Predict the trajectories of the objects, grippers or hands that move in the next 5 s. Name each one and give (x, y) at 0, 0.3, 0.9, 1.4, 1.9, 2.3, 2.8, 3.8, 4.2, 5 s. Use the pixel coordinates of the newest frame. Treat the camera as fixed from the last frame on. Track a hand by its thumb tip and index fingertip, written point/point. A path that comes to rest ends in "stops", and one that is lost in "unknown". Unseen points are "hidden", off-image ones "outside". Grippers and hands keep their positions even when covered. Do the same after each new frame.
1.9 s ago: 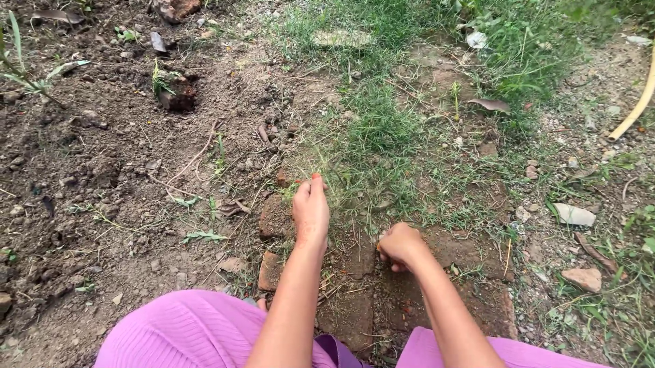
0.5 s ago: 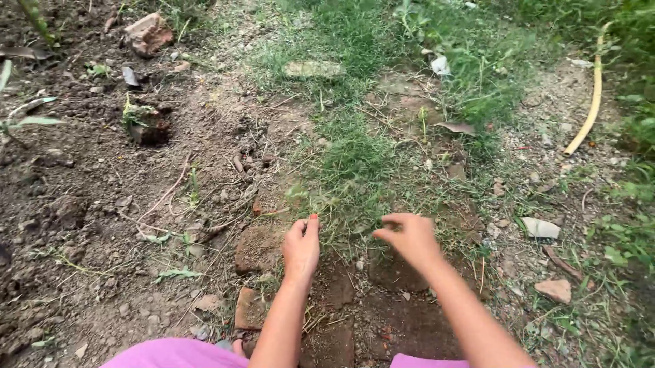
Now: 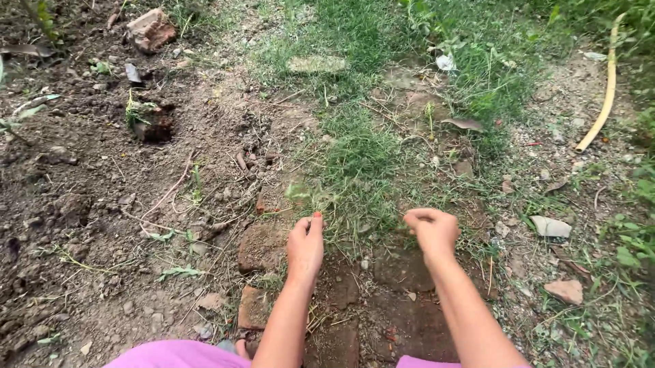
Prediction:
bunch of pulled grass: (321, 199) (320, 198) (323, 203) (324, 205) (325, 204) (327, 205) (327, 206) (305, 205) (300, 197) (301, 196)
left hand: (319, 215)/(322, 225) (316, 213)/(323, 226) (318, 213)/(320, 223) (319, 214)/(324, 227) (320, 214)/(326, 228) (322, 215)/(328, 229) (323, 216)/(329, 230) (293, 205)/(305, 215) (280, 205)/(293, 213) (283, 207)/(295, 214)
right hand: (408, 219)/(408, 212) (409, 226)/(408, 223) (451, 220)/(455, 197) (404, 242)/(414, 236) (398, 238)/(412, 242) (410, 239)/(416, 245) (379, 242)/(398, 246) (363, 242)/(364, 229) (289, 355)/(300, 329) (302, 318)/(299, 295)

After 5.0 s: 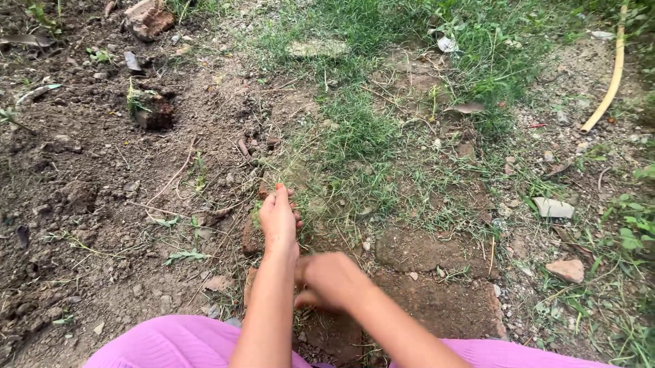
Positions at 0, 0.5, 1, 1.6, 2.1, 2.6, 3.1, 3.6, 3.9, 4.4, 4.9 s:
right hand: (301, 295)/(298, 273) (295, 313)/(298, 318) (320, 271)/(319, 271) (298, 334)/(297, 309) (295, 315)/(298, 312) (361, 234)/(353, 223) (309, 260)/(305, 245) (311, 250)/(310, 250) (315, 255)/(311, 248) (350, 226)/(353, 223) (453, 283)/(465, 263)

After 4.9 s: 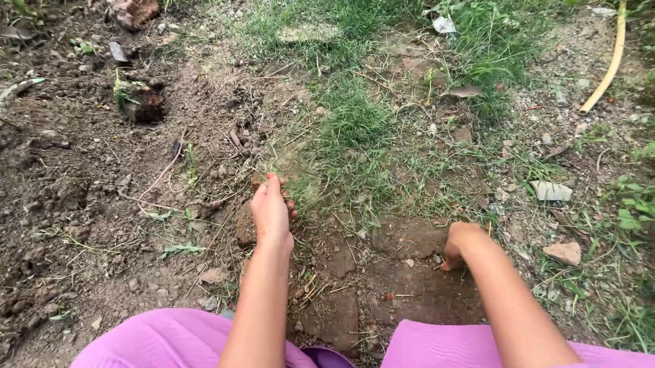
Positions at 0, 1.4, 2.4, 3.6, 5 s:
bunch of pulled grass: (294, 176) (301, 181) (306, 171) stops
left hand: (271, 176)/(284, 186) (284, 179)/(296, 188) (301, 179)/(312, 191) stops
right hand: (449, 267)/(461, 247) (436, 243)/(438, 236) (360, 203)/(361, 213) (372, 251)/(371, 241) (349, 272)/(339, 275)

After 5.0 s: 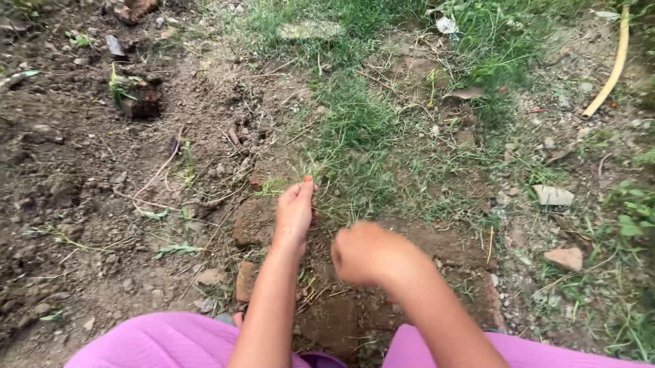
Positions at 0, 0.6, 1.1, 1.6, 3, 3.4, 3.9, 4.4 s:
bunch of pulled grass: (313, 171) (315, 171) (315, 173) (319, 173) (317, 172) (313, 173) (297, 173) (282, 175)
left hand: (308, 178)/(318, 192) (310, 181)/(321, 192) (311, 182)/(321, 194) (312, 179)/(322, 192) (312, 181)/(322, 193) (309, 181)/(321, 192) (282, 175)/(297, 186) (255, 171)/(269, 177)
right hand: (353, 272)/(343, 275) (343, 227)/(359, 215) (346, 212)/(339, 208) (360, 207)/(355, 196) (374, 186)/(374, 191) (369, 185)/(367, 190) (337, 234)/(341, 226) (308, 250)/(306, 239)

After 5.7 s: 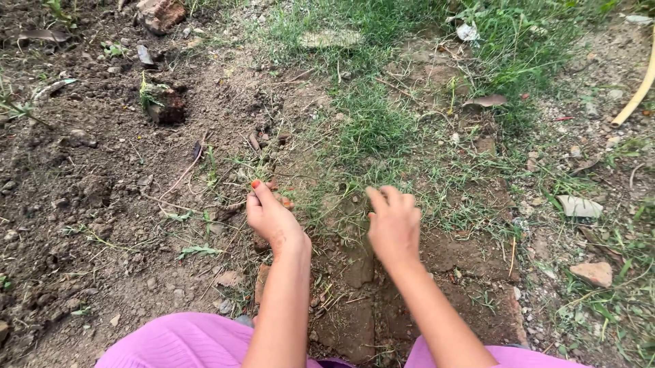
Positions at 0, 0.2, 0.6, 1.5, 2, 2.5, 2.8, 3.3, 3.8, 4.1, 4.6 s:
bunch of pulled grass: (278, 182) (278, 179) (312, 180) (317, 181) (328, 182) (327, 181) (330, 182) (328, 183) (326, 184) (335, 174) (361, 178)
small dark twig: hidden hidden hidden hidden (449, 210) (585, 156) hidden hidden hidden hidden hidden
left hand: (255, 183)/(273, 184) (256, 181)/(275, 184) (302, 183)/(317, 193) (311, 186)/(326, 195) (313, 183)/(326, 197) (313, 184)/(327, 196) (314, 185)/(329, 199) (315, 186)/(329, 199) (312, 187)/(325, 200) (326, 182)/(333, 191) (359, 194)/(355, 160)
right hand: (375, 214)/(367, 193) (394, 210)/(399, 200) (397, 212)/(399, 210) (452, 204)/(461, 192) (440, 215)/(446, 208) (524, 182)/(564, 166) (449, 212)/(465, 226) (441, 214)/(447, 221) (447, 178)/(452, 197) (408, 188)/(417, 162) (388, 204)/(391, 201)

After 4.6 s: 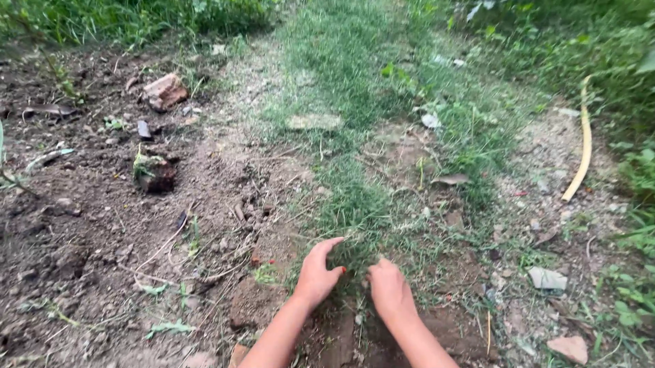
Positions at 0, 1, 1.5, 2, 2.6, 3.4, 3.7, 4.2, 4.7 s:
bunch of pulled grass: (343, 254) (319, 242) (335, 253) (336, 243) (330, 240) (329, 233) stops
small dry leaf piece: (364, 287) (364, 287) (364, 287) (364, 287) (364, 287) (368, 278) (367, 286) (365, 312) (365, 312)
left hand: (341, 270)/(338, 236) (307, 247)/(298, 229) (326, 263)/(318, 249) (325, 251)/(324, 244) (321, 249)/(322, 243) (319, 241)/(324, 237) (317, 241)/(324, 237) (322, 238)/(324, 235) (323, 239)/(325, 235)
right hand: (369, 280)/(373, 277) (400, 277)/(400, 273) (405, 282)/(408, 263) (379, 279)/(377, 274) (389, 283)/(391, 284) (373, 294)/(382, 290) (377, 301)/(378, 309) (376, 269)/(379, 251) (382, 273)/(381, 276)

